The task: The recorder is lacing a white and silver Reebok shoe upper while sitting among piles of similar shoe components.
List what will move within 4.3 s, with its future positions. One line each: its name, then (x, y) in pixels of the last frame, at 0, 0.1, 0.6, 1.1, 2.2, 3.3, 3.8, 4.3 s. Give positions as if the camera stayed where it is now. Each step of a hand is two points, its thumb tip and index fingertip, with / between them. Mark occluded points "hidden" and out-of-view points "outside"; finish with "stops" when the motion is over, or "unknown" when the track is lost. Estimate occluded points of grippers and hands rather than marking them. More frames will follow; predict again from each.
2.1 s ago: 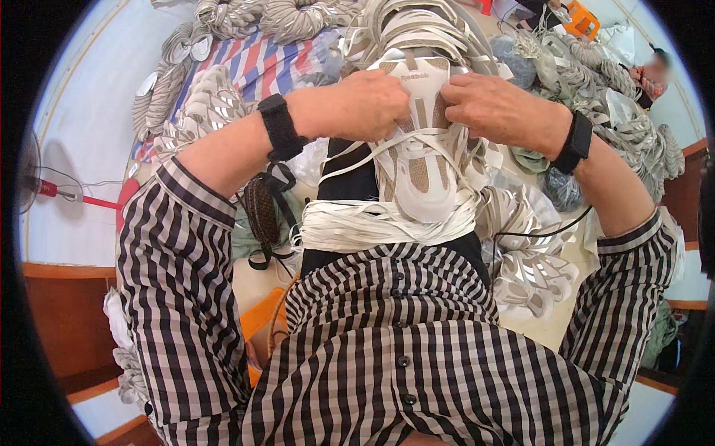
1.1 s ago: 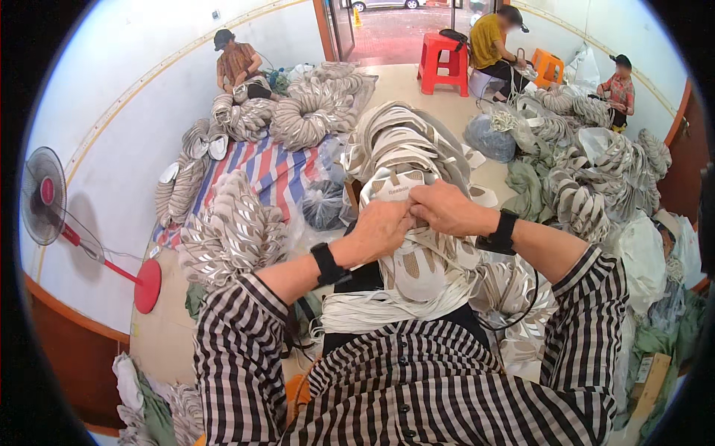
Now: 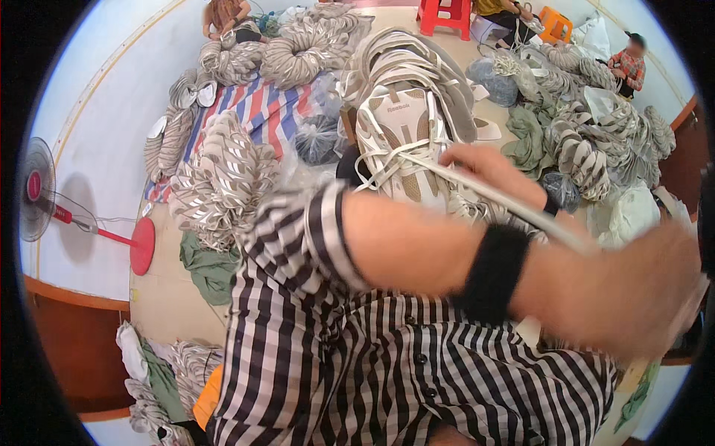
white and beige Reebok shoe upper: (409, 154) (426, 207) (413, 158) stops
flat white shoelace: (411, 156) (414, 154) (423, 149) (420, 145) (407, 148) (417, 143) stops
left hand: (654, 326)/(657, 308) (645, 153)/(643, 135) (398, 156)/(395, 147) (392, 144)/(389, 140) (323, 163)/(323, 154) (392, 157)/(394, 148) (391, 149)/(395, 136) (388, 150)/(393, 139)
right hand: (442, 169)/(444, 167) (457, 191)/(453, 179) (483, 146)/(480, 147) (495, 110)/(479, 112) (436, 139)/(437, 129) (546, 97)/(542, 91) (589, 90)/(588, 87) (578, 71)/(579, 76)

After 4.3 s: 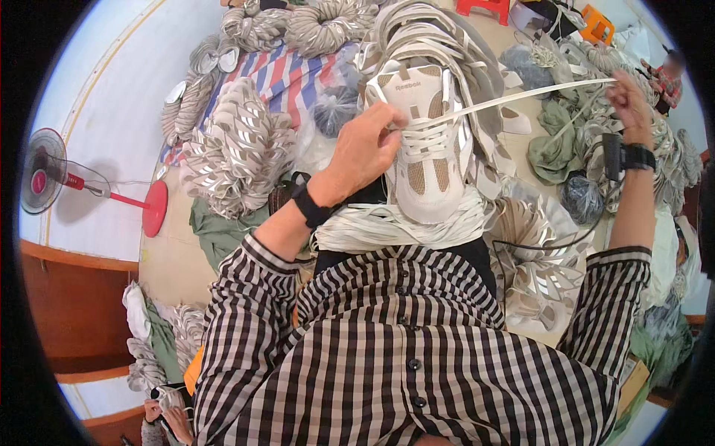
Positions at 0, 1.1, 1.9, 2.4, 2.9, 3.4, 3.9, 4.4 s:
left hand: (395, 135)/(401, 123) (321, 133)/(331, 119) (267, 174)/(274, 163) (230, 186)/(232, 181) (193, 217)/(193, 216) (202, 225)/(202, 225) (208, 230)/(208, 227) (214, 227)/(213, 225)
right hand: (617, 72)/(618, 78) (484, 143)/(480, 132) (546, 114)/(541, 108) (627, 153)/(624, 139) (657, 222)/(658, 216) (546, 133)/(542, 129) (462, 116)/(465, 118) (461, 116)/(465, 119)

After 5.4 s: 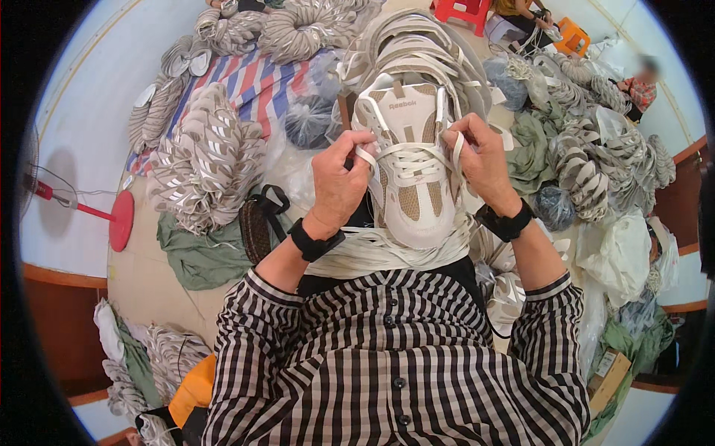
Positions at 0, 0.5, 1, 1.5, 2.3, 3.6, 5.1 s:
white and beige Reebok shoe upper: (412, 165) (411, 166) (412, 162) (421, 162) (424, 167) (420, 140) (416, 169)
flat white shoelace: (412, 153) (414, 153) (411, 150) (414, 157) (409, 163) (435, 150) (433, 152)
left hand: (369, 146)/(370, 139) (378, 149)/(384, 135) (375, 143)/(394, 125) (386, 140)/(401, 122) (378, 155)/(373, 147) (456, 368)/(465, 362) (399, 153)/(398, 142)
right hand: (448, 135)/(454, 136) (446, 134)/(452, 138) (445, 134)/(450, 130) (442, 121)/(434, 109) (442, 144)/(437, 139) (167, 268)/(172, 252) (519, 137)/(509, 132)

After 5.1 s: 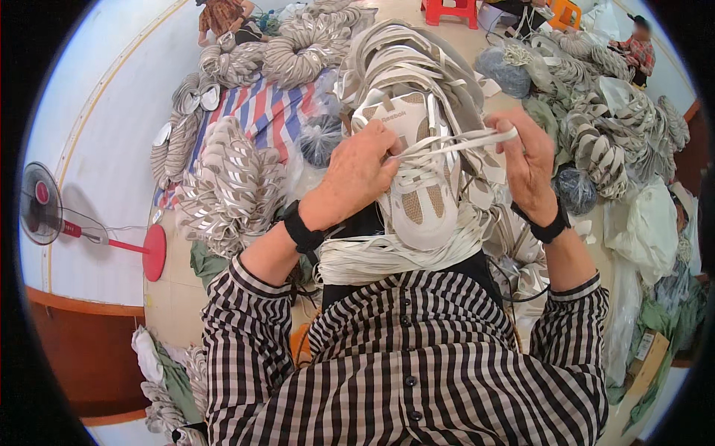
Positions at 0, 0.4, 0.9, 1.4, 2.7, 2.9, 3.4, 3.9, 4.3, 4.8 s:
flat white shoelace: (422, 154) (424, 155) (408, 152) (403, 153) (404, 152) (406, 150) (413, 147) (418, 147) (414, 147) (413, 149)
left hand: (394, 160)/(391, 150) (384, 150)/(384, 144) (292, 180)/(291, 177) (280, 181)/(280, 178) (376, 167)/(374, 157) (365, 165)/(369, 157) (382, 188)/(390, 168) (376, 158)/(377, 133) (381, 151)/(380, 141) (374, 155)/(373, 145)
right hand: (501, 123)/(493, 121) (508, 152)/(500, 152) (464, 129)/(451, 140) (449, 133)/(444, 147) (435, 131)/(437, 128) (462, 120)/(464, 120) (543, 107)/(544, 104) (582, 99)/(577, 88) (562, 108)/(563, 105) (562, 99)/(565, 99)

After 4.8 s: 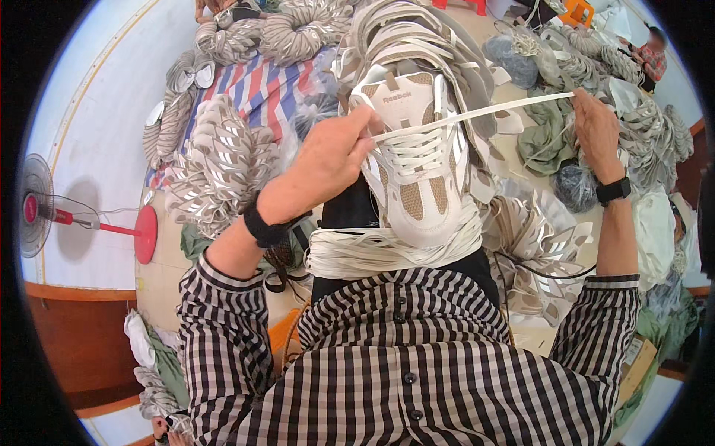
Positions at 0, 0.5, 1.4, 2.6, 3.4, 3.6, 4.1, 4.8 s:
white and beige Reebok shoe upper: (412, 156) (399, 165) (399, 165) (399, 165) (403, 157) (407, 157) (416, 160) (411, 164)
flat white shoelace: (416, 136) (405, 136) (160, 120) (406, 149) (410, 147) (413, 148) (421, 151) (423, 150)
left hand: (374, 141)/(373, 130) (336, 144)/(334, 144) (90, 166)/(109, 146) (403, 140)/(407, 130) (391, 89)/(384, 81) (399, 89)/(387, 84) (417, 85)/(408, 87) (416, 85)/(411, 86)
right hand: (578, 98)/(580, 97) (582, 103)/(584, 99) (179, 130)/(251, 146) (416, 135)/(416, 144) (429, 124)/(428, 121) (433, 116)/(429, 113) (450, 121)/(437, 117) (441, 127)/(432, 122)

